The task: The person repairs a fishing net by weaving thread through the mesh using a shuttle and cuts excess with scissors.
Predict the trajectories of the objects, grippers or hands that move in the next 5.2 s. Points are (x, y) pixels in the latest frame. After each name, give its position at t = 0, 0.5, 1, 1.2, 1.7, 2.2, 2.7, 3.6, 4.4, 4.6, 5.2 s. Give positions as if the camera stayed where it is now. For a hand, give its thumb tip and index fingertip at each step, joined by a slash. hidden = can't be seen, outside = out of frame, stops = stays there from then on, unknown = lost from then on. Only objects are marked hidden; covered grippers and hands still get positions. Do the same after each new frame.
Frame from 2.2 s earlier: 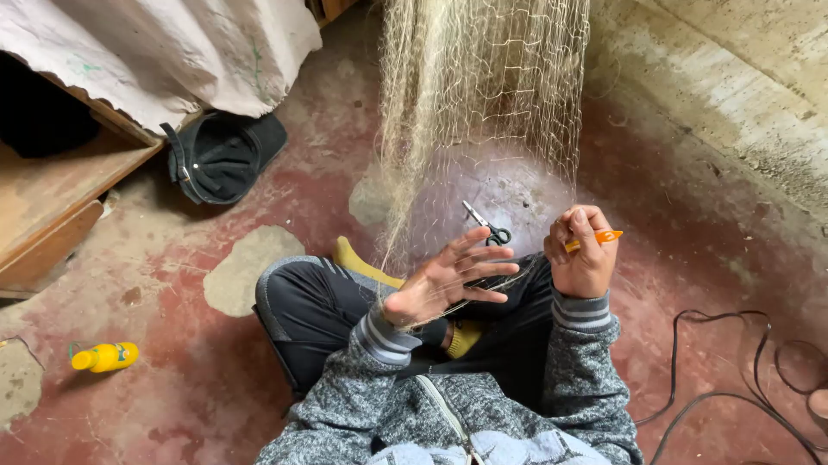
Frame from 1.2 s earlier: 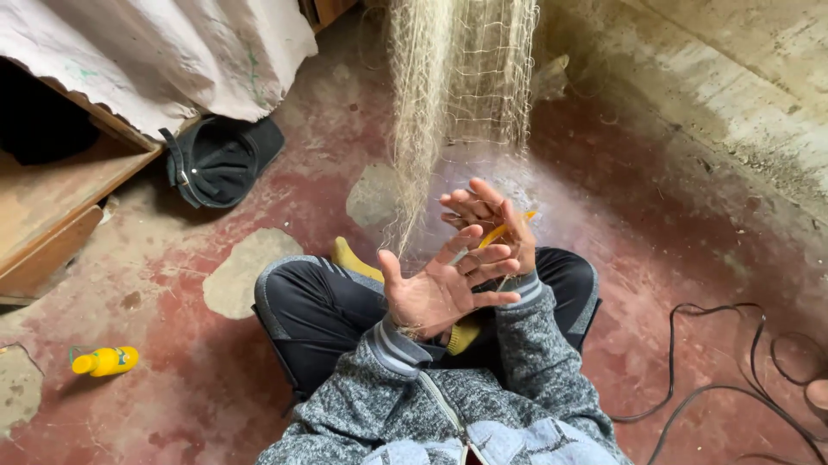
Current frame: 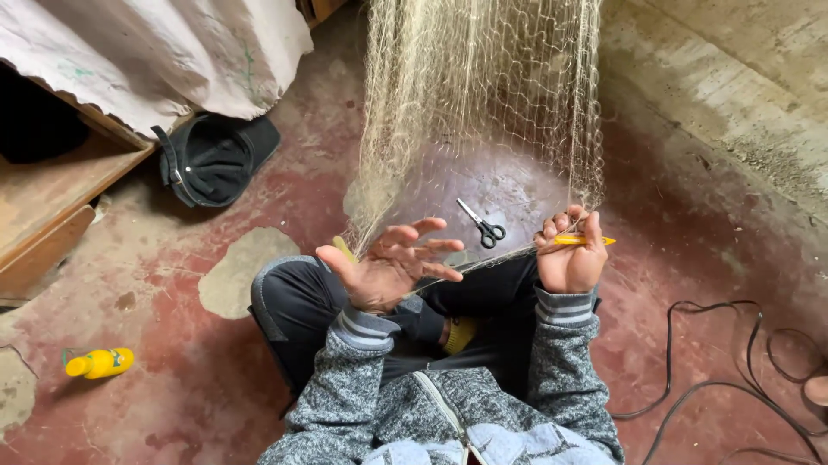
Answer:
pale fishing net: (479, 110) (469, 112) (477, 110) (473, 109) (460, 107) (467, 101) (458, 96) (428, 106) (441, 103) (441, 102) (407, 103)
orange netting shuttle: (582, 240) (588, 240) (597, 240) (595, 241) (602, 238) (597, 233) (592, 226) (539, 223) (571, 226) (572, 223) (563, 247)
left hand: (318, 253)/(412, 233) (318, 250)/(390, 249) (336, 262)/(383, 237) (361, 265)/(382, 221) (294, 220)/(261, 181) (254, 253)/(360, 193) (265, 273)/(390, 249) (369, 258)/(371, 174) (342, 243)/(325, 178) (349, 262)/(334, 187) (420, 289)/(410, 210)
right hand: (596, 216)/(573, 209) (603, 215)/(581, 216) (613, 215)/(588, 218) (611, 217)/(588, 220) (617, 214)/(592, 215) (614, 210)/(588, 211) (607, 202)/(580, 200) (522, 201)/(505, 220) (563, 200)/(542, 215) (570, 197)/(547, 212) (572, 211)/(560, 177)

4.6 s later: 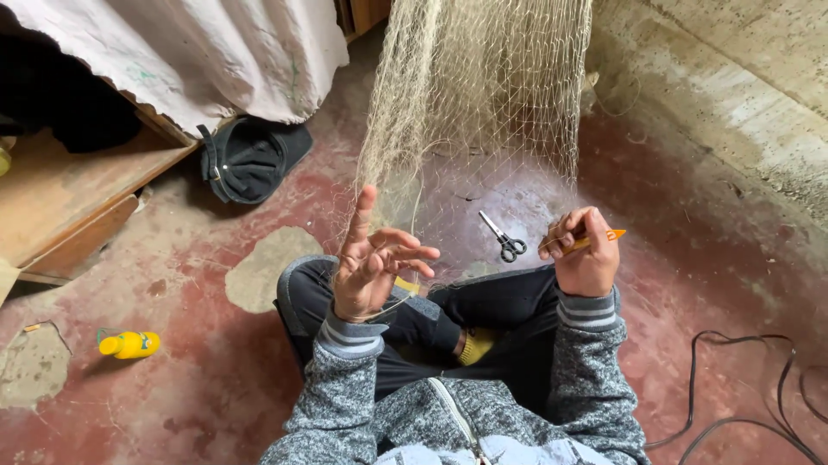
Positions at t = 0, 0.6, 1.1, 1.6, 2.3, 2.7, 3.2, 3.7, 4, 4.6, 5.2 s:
pale fishing net: (472, 114) (441, 113) (471, 114) (479, 112) (484, 107) (490, 106) (474, 106) (479, 101) (477, 101) (430, 85) (402, 64)
orange netting shuttle: (595, 239) (585, 260) (553, 257) (578, 267) (598, 263) (598, 254) (584, 240) (572, 225) (569, 232) (542, 219) (453, 76)
left hand: (375, 260)/(365, 188) (441, 291)/(436, 214) (455, 245)/(432, 182) (422, 179)/(439, 153) (351, 209)/(444, 147) (363, 255)/(464, 181) (372, 207)/(455, 183) (400, 217)/(484, 205) (396, 215)/(481, 204) (389, 196)/(439, 172) (344, 203)/(411, 185)
right hand: (594, 213)/(570, 226) (596, 224)/(586, 191) (533, 235)/(511, 247) (560, 242)/(540, 257) (585, 241)/(564, 254) (583, 233)/(564, 247) (569, 220)/(553, 234) (557, 206)/(542, 220) (555, 210)/(540, 224) (535, 197)/(515, 196) (426, 61)/(417, 58)

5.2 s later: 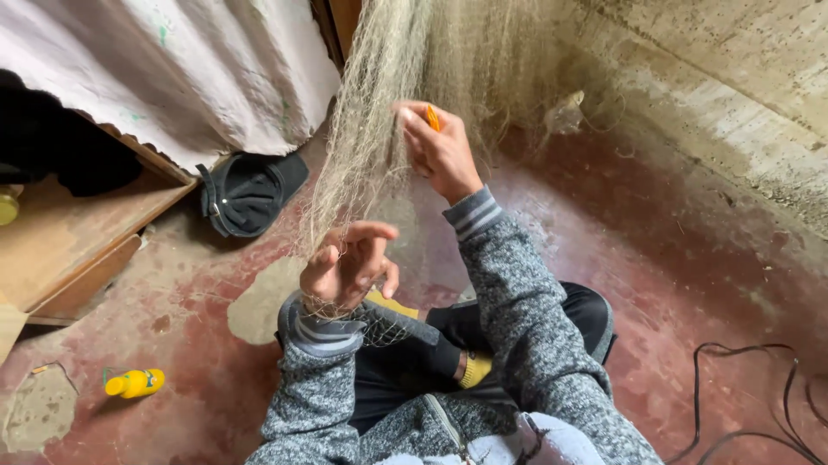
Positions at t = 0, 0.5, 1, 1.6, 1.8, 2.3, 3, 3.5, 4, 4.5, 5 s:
pale fishing net: (382, 116) (427, 106) (440, 104) (443, 106) (441, 121) (408, 121) (470, 139) (485, 137) (435, 149) (457, 145) (467, 136)
orange netting shuttle: (432, 120) (557, 178) (568, 183) (580, 180) (581, 183) (537, 220) (632, 280) (640, 275) (477, 310) (486, 274) (501, 282)
left hand: (331, 253)/(395, 231) (305, 204)/(315, 219) (308, 193)/(324, 203) (297, 207)/(324, 197) (297, 208)/(323, 196) (355, 211)/(380, 203) (406, 224)/(371, 192) (394, 247)/(402, 216) (420, 246)/(434, 225) (417, 249)/(436, 250) (416, 228)/(418, 236)
right hand: (406, 109)/(397, 105) (535, 159)/(530, 160) (547, 162)/(542, 164) (559, 159)/(556, 159) (558, 162)/(556, 161) (517, 195)/(507, 204) (608, 260)/(611, 253) (619, 253)/(621, 249) (483, 278)/(446, 273) (470, 266)/(457, 269) (483, 272)/(470, 277)

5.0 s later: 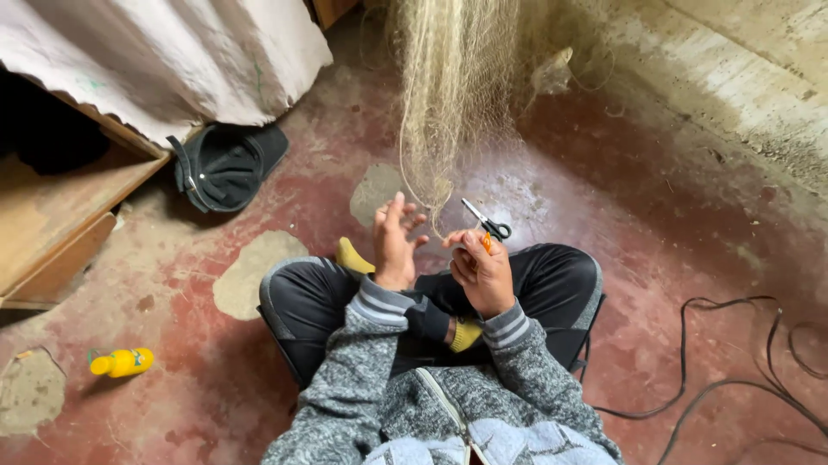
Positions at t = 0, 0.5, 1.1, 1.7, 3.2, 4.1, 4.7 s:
pale fishing net: (446, 90) (421, 107) (398, 112) (394, 115) (412, 129) (547, 169) (461, 155)
orange netting shuttle: (486, 244) (493, 222) (492, 231) (428, 232) (564, 235) (647, 289) (600, 266)
left hand: (397, 193)/(400, 202) (378, 192)/(384, 209) (345, 208)/(363, 205) (372, 221)/(378, 212) (183, 190)/(192, 202) (424, 149)/(423, 127) (337, 178)/(363, 178)
right hand: (468, 235)/(454, 241) (481, 210)/(471, 226) (477, 216)/(473, 214) (397, 228)/(393, 230) (564, 210)/(554, 192) (664, 270)/(634, 239) (612, 245)/(586, 232)

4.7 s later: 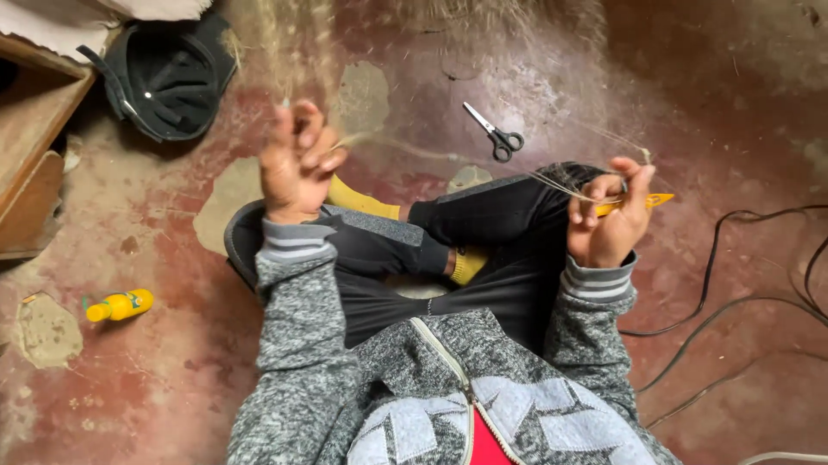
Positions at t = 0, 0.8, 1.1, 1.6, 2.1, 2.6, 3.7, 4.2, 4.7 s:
pale fishing net: (446, 58) (463, 76) (372, 104) (363, 109) (447, 99) (443, 97) (348, 82) (372, 67) (384, 57)
orange netting shuttle: (631, 204) (541, 225) (499, 225) (423, 186) (557, 185) (536, 216) (463, 170) (545, 167) (553, 171)
left hand: (274, 109)/(311, 105) (417, 161)/(434, 176) (324, 207)/(334, 233) (294, 238)/(305, 263) (258, 221)/(287, 220) (248, 275)/(298, 184) (232, 269)/(377, 217) (183, 245)/(227, 181) (185, 243)/(245, 190)
right hand: (652, 176)/(619, 158) (517, 203)/(523, 191) (497, 191)/(470, 202) (416, 151)/(379, 135) (559, 169)/(540, 152) (530, 206)/(500, 200) (420, 164)/(408, 162) (524, 141)/(515, 140) (536, 145)/(528, 146)

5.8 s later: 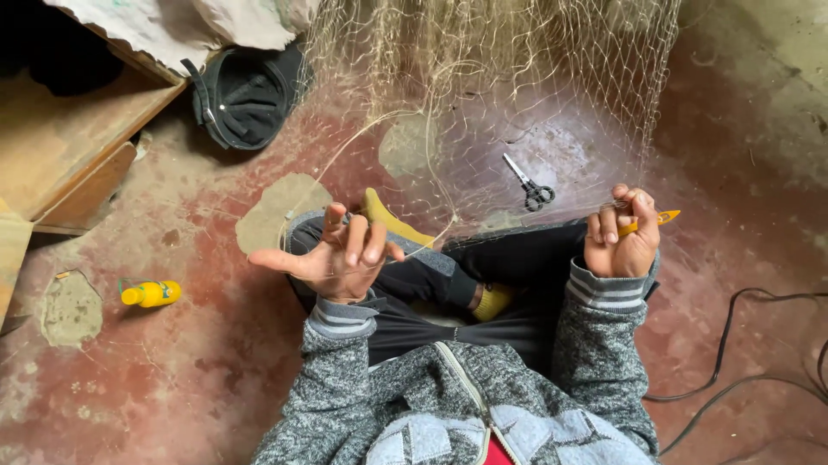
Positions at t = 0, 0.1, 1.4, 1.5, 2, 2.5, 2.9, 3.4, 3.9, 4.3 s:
pale fishing net: (485, 90) (486, 91) (446, 63) (446, 62) (479, 53) (505, 60) (496, 70) (549, 71) (562, 84) (540, 79)
orange netting shuttle: (646, 222) (646, 222) (529, 138) (556, 137) (588, 168) (636, 152) (531, 213) (626, 264) (677, 253) (667, 231)
left hand: (253, 257)/(336, 205) (256, 264)/(351, 207) (290, 251)/(399, 267) (274, 247)/(371, 258) (299, 225)/(375, 229) (313, 251)/(414, 205) (379, 253)/(473, 223) (420, 154)/(400, 118) (326, 225)/(433, 130) (352, 264)/(459, 183)
right hand: (641, 202)/(631, 202) (641, 201)/(631, 202) (496, 134)/(494, 136) (529, 132)/(528, 135) (583, 143)/(576, 144) (634, 118)/(631, 115) (507, 200)/(497, 176) (595, 244)/(585, 239) (645, 229)/(635, 232) (640, 210)/(625, 203)

